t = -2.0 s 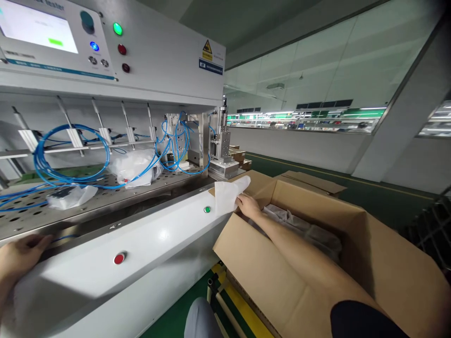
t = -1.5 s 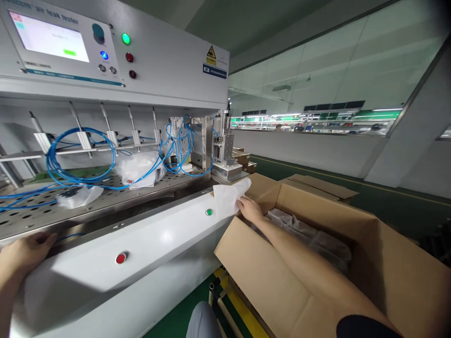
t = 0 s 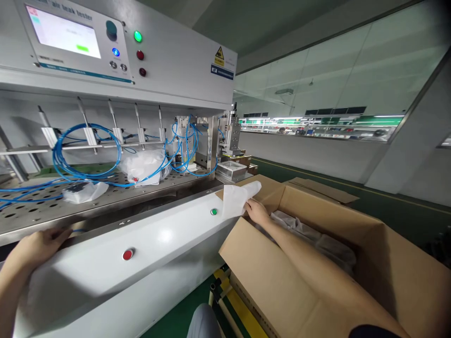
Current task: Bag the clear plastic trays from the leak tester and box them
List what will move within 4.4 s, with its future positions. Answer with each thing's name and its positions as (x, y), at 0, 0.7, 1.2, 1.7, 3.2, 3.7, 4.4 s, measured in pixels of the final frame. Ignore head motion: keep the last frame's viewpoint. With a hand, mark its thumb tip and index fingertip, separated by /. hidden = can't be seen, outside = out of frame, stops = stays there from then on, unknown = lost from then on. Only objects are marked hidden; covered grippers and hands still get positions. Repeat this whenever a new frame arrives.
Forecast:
white fabric bag: (237, 198) (236, 200) (218, 234) (222, 249) (212, 269) (210, 259) (206, 241)
right hand: (245, 202)/(245, 206) (244, 203)/(244, 206) (225, 212)/(228, 216) (226, 228)/(227, 230) (229, 241)/(225, 252) (226, 236)/(225, 245) (228, 225)/(218, 227)

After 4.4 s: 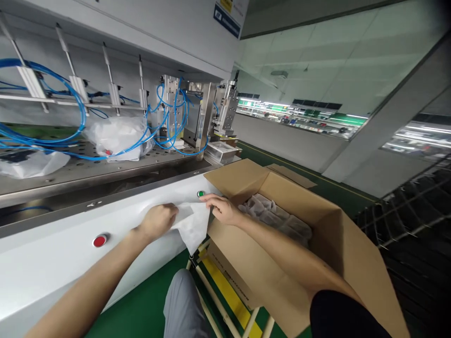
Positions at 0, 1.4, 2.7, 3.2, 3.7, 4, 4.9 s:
white fabric bag: (192, 223) (193, 209) (193, 210) (191, 257) (196, 266) (191, 263) (185, 256)
clear plastic tray: (222, 147) (220, 145) (235, 150) (191, 217) (182, 258) (183, 253) hidden
left hand: (174, 213)/(175, 220) (179, 205)/(182, 202) (177, 208)/(182, 198) (173, 253)/(179, 250) (174, 258)/(176, 258) (168, 260)/(171, 260) (177, 264)/(179, 238)
right hand: (216, 209)/(206, 210) (224, 145)/(229, 147) (241, 155)/(241, 158) (206, 218)/(207, 218) (200, 245)/(202, 246) (199, 243)/(199, 245) (198, 255)/(204, 259)

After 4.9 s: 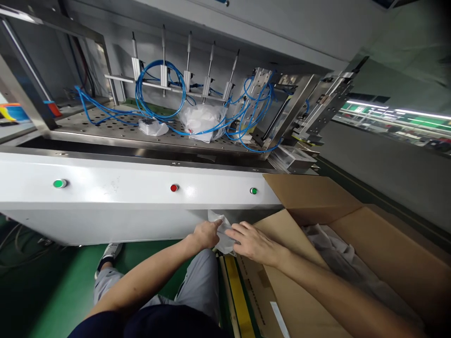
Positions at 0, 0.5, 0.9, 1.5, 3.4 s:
white fabric bag: (223, 235) (222, 231) (220, 227) (204, 231) (222, 237)
left hand: (213, 238)/(220, 219) (221, 235)/(229, 224) (227, 224)/(234, 215) (232, 229)/(236, 216) (211, 214)/(215, 216)
right hand: (236, 239)/(241, 246) (237, 240)/(237, 240) (235, 232)/(234, 231) (235, 237)/(232, 237) (236, 236)/(226, 224)

